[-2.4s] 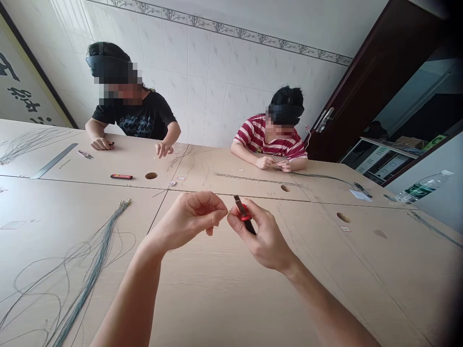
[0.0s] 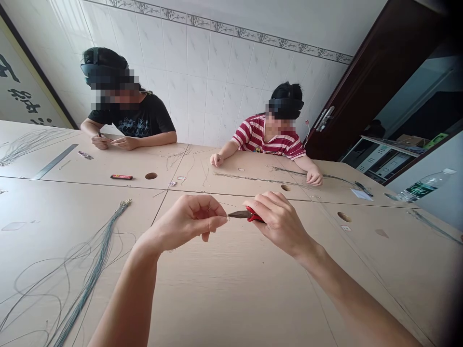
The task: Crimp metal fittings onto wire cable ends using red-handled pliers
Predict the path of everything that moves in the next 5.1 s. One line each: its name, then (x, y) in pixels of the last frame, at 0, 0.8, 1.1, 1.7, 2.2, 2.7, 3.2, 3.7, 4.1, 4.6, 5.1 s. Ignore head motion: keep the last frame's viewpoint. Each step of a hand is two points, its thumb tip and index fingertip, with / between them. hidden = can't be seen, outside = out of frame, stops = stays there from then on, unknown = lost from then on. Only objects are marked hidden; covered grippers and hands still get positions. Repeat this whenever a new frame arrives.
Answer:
red-handled pliers: (250, 214) (266, 211) (268, 211) (268, 211) (269, 211) (263, 211) (258, 213) (259, 218) (262, 223) (256, 226) (251, 229)
thin wire cable with metal fitting: (222, 222) (214, 217) (225, 221) (213, 193) (226, 208) (207, 197) (214, 207) (220, 222) (217, 221) (222, 229) (220, 233)
left hand: (227, 219)/(222, 224) (183, 197)/(172, 212) (217, 187)/(222, 185) (175, 169)/(172, 181) (227, 186)/(238, 204) (173, 185)/(171, 225) (219, 181)/(233, 189) (230, 221)/(231, 239) (220, 216)/(211, 236) (202, 198)/(190, 220) (209, 198)/(193, 217)
right hand: (251, 209)/(246, 212) (268, 205)/(260, 209) (268, 205)/(262, 207) (269, 205)/(262, 207) (268, 205)/(263, 206) (265, 205)/(259, 206) (260, 207)/(256, 208) (261, 209)/(256, 210) (267, 210)/(259, 214) (260, 212)/(254, 217) (257, 216)/(249, 219)

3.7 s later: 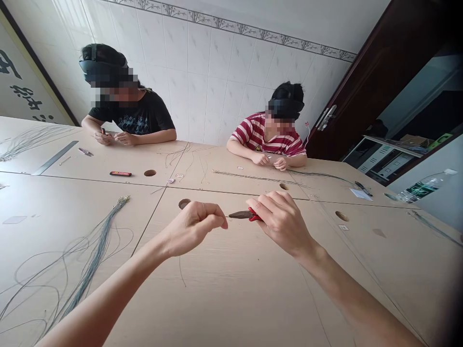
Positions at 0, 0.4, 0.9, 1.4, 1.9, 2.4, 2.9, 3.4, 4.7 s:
red-handled pliers: (252, 215) (255, 219) (249, 222) (244, 226) (244, 228) (270, 212) (221, 228) (213, 234) (242, 221)
thin wire cable with metal fitting: (213, 218) (210, 217) (214, 225) (213, 229) (212, 231) (174, 212) (200, 227) (197, 233) (212, 217)
left hand: (222, 217)/(223, 235) (213, 212)/(204, 231) (195, 194)/(182, 215) (204, 195)/(186, 213) (201, 196)/(185, 213) (168, 187)/(150, 204) (184, 187)/(170, 208) (182, 188)/(167, 211) (187, 201)/(214, 210)
right hand: (254, 206)/(250, 208) (260, 207)/(252, 211) (253, 209)/(247, 214) (250, 213)/(243, 216) (249, 214)/(241, 215) (268, 208)/(259, 207) (210, 225)/(211, 234) (203, 231)/(200, 242) (226, 219)/(231, 233)

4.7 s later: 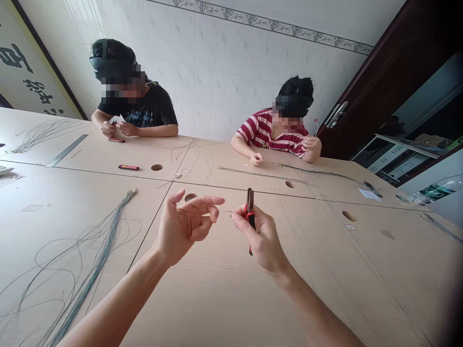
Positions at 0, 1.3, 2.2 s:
red-handled pliers: (250, 216) (242, 217) (242, 219)
thin wire cable with metal fitting: (221, 211) (222, 229) (227, 216)
left hand: (196, 194)/(223, 204) (223, 221)/(219, 231) (228, 210)/(226, 222)

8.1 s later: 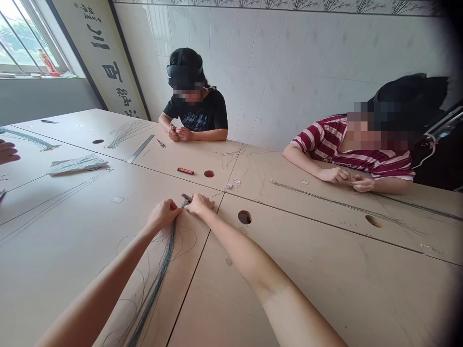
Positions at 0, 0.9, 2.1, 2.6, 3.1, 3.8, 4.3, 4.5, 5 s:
red-handled pliers: (190, 200) (204, 200) (257, 163) (392, 156) outside (447, 246) (419, 236) (389, 240) (396, 247)
thin wire cable with metal fitting: hidden (181, 208) (201, 195) (254, 183) (292, 206) (382, 272) (357, 273) (356, 263) (353, 258)
left hand: (180, 208)/(175, 211) (179, 209)/(175, 210) (179, 209)/(175, 209) (179, 209)/(176, 206) (179, 192)/(176, 195) (425, 269)/(393, 255) (375, 242)/(350, 251) (372, 236)/(347, 245) (363, 237)/(346, 245)
right hand: (188, 206)/(193, 202) (201, 207)/(205, 204) (245, 170)/(249, 170) (361, 149)/(369, 158) outside (424, 268)/(422, 268) (388, 236)/(379, 243) (370, 238)/(358, 244) (367, 239)/(361, 250)

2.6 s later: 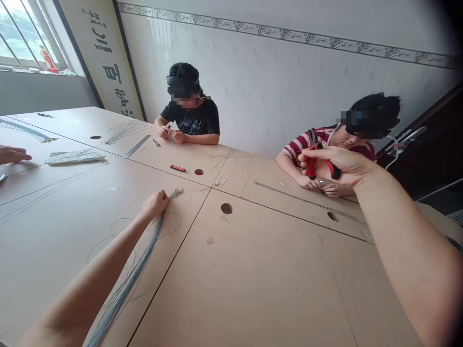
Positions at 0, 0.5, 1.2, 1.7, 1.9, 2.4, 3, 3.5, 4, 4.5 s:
red-handled pliers: (318, 157) (373, 176) (329, 206) (320, 204) (305, 207) (309, 212) (311, 219) (310, 220) (312, 219) (305, 225)
thin wire cable with metal fitting: (231, 175) (251, 187) (297, 225) (284, 227) (284, 220) (285, 219) (283, 221) (286, 217) (286, 219) (284, 221)
left hand: (170, 200)/(167, 198) (171, 183)/(168, 186) (317, 220)/(309, 218) (295, 207)/(284, 215) (292, 202)/(282, 211) (290, 205)/(283, 213) (285, 208)/(281, 218) (289, 209)/(285, 216) (288, 206)/(283, 216) (289, 210)/(283, 221)
right hand: (302, 152)/(305, 158) (348, 178)/(356, 180) (314, 217)/(318, 221) (303, 204)/(301, 210) (292, 204)/(289, 212) (293, 207)/(291, 215) (296, 210)/(297, 219) (296, 213)/(294, 220) (297, 213)/(296, 221) (297, 222)/(298, 223)

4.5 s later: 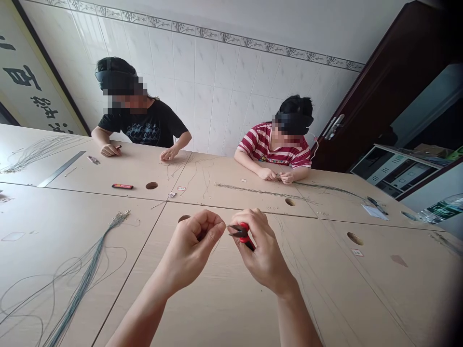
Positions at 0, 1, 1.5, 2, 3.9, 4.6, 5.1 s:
red-handled pliers: (244, 234) (246, 232) (245, 233) (247, 233) (273, 230) (284, 229) (280, 234)
thin wire cable with metal fitting: (221, 236) (222, 234) (221, 235) (224, 229) (233, 244) (211, 242) (219, 238)
left hand: (223, 223)/(221, 236) (224, 224)/(223, 234) (225, 222)/(225, 230) (222, 226)/(225, 226) (170, 250)/(177, 209) unknown
right hand: (237, 232)/(234, 236) (233, 229)/(237, 235) (233, 227)/(236, 234) (234, 230)/(237, 235) (258, 225)/(261, 233) (265, 220)/(266, 229) (261, 224)/(262, 231)

